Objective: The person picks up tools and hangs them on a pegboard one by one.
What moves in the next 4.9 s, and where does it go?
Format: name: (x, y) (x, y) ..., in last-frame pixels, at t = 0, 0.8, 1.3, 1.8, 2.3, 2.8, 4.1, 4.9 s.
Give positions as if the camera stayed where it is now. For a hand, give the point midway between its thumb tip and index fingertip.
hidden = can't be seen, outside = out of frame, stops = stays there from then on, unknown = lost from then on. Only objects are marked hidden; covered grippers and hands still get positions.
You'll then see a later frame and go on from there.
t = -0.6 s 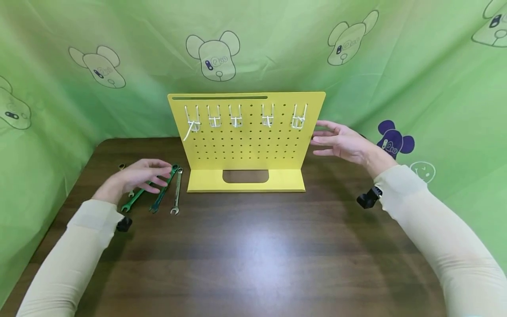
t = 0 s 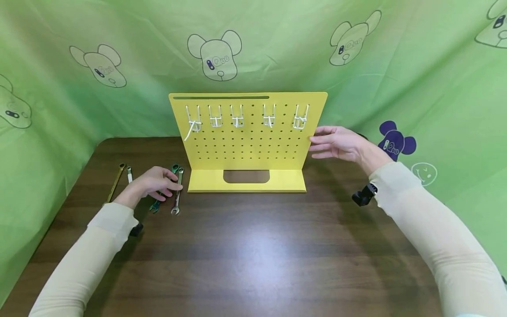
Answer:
silver wrench: (178, 192) (177, 193) (174, 192) (174, 181) (177, 178) (182, 168) (192, 163) (199, 146)
left hand: (193, 185) (193, 188) (194, 186) (191, 177) (193, 171) (197, 167) (207, 158) (213, 144)

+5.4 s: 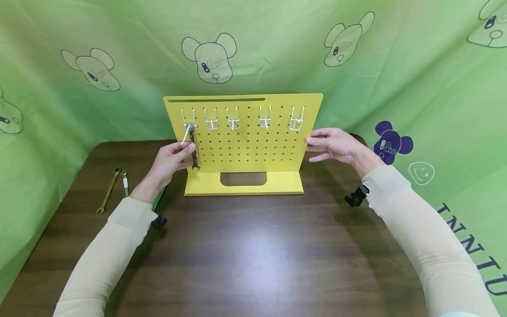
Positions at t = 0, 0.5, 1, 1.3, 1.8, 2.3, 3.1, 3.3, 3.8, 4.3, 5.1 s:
green ratchet wrench: (161, 193) (161, 193) (161, 193) (161, 193) (161, 193) (163, 193) (165, 192) (164, 192) (161, 192) (180, 185) (216, 159)
left hand: (209, 147) (206, 145) (203, 146) (195, 159) (181, 180) (181, 186) (181, 187) (180, 186) (177, 184) (195, 177) (231, 158)

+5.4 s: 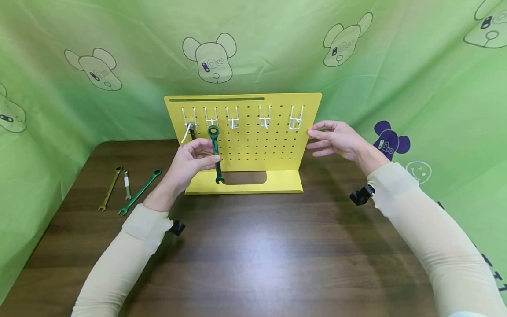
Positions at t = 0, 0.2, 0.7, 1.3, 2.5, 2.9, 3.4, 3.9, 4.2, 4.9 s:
green ratchet wrench: (216, 155) (217, 154) (217, 152) (217, 150) (215, 146) (214, 143) stops
left hand: (231, 152) (231, 151) (231, 148) (230, 145) (233, 148) (234, 158) (226, 167) (183, 171) (161, 178) (157, 189)

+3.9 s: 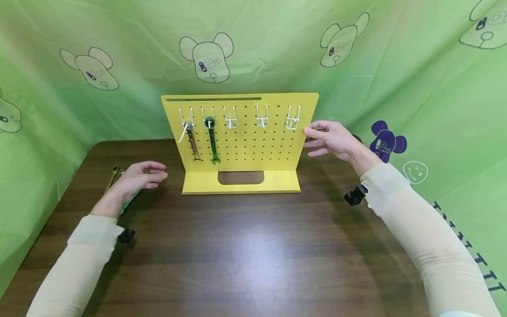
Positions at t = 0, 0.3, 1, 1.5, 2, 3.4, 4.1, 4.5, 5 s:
green ratchet wrench: (132, 198) (132, 198) (140, 191) (145, 193) (146, 194) (148, 189) (174, 181) (199, 176) (222, 164)
left hand: (180, 171) (158, 179) (154, 189) (161, 191) (162, 190) (166, 185) (193, 177) (214, 172) (238, 165)

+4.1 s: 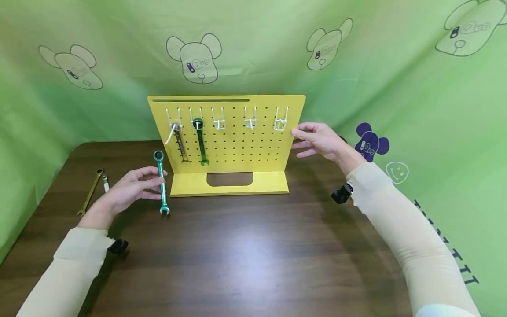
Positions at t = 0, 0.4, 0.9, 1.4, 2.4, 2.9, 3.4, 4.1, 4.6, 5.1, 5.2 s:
green ratchet wrench: (162, 183) (187, 178) (211, 166) (220, 156) (220, 147) (220, 145) stops
left hand: (181, 178) (203, 174) (227, 166) (236, 156) (237, 148) (239, 155) (238, 157) (236, 168) (181, 173) (132, 183) (131, 184)

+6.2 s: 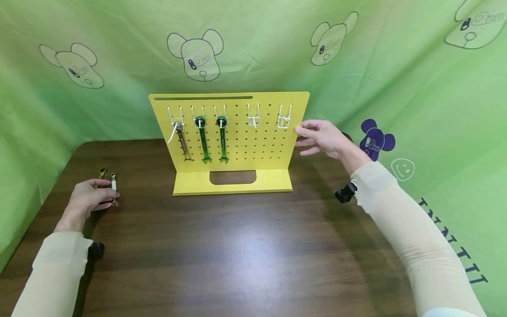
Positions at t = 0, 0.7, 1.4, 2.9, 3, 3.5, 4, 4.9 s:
small wrench with white label: (114, 189) (115, 190) (119, 191) (237, 157) (241, 156) (255, 151) (256, 147) (252, 141)
left hand: (130, 188) (132, 190) (135, 190) (252, 162) (256, 161) (269, 154) (271, 150) (268, 155)

